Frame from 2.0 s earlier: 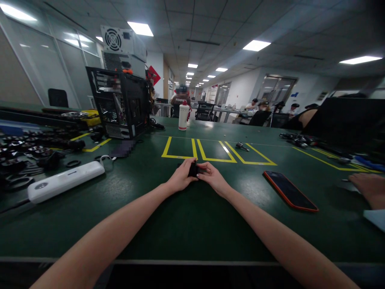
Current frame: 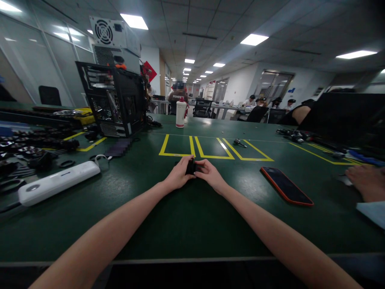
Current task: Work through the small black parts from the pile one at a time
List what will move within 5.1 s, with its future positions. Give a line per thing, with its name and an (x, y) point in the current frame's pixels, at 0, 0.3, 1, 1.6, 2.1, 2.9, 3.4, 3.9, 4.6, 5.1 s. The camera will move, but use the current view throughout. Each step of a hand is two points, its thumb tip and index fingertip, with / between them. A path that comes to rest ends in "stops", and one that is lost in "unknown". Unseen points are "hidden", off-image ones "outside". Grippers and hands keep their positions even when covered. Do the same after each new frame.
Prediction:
black plastic housing part: (189, 167) (190, 167) (191, 167) (191, 166) (191, 163) (145, 233) (101, 232) (101, 233) (100, 233) (105, 235)
black plastic cover part: (194, 168) (194, 168) (195, 167) (203, 173) (206, 169) (168, 234) (120, 230) (119, 231) (114, 230) (123, 231)
right hand: (196, 172)/(196, 164) (196, 168)/(195, 162) (197, 172)/(197, 165) (197, 179)/(198, 162) (202, 173)/(203, 162) (174, 266)/(166, 214) (104, 259)/(122, 210) (105, 246)/(111, 218) (107, 248)/(114, 219) (121, 244)/(119, 223)

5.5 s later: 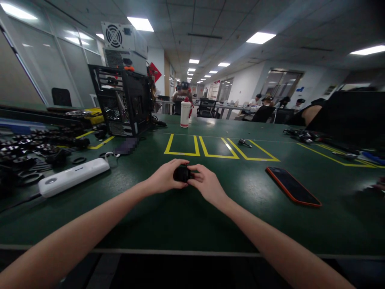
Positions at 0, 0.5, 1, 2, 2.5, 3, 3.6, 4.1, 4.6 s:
black plastic housing part: (181, 173) (193, 165) stops
black plastic cover part: (188, 174) (199, 166) stops
left hand: (186, 185)/(190, 164) (198, 174)/(200, 157) stops
right hand: (189, 182)/(186, 170) (201, 166)/(199, 161) (200, 166)/(198, 161) (200, 167)/(198, 163) (200, 170)/(200, 163) (199, 167)/(198, 161) stops

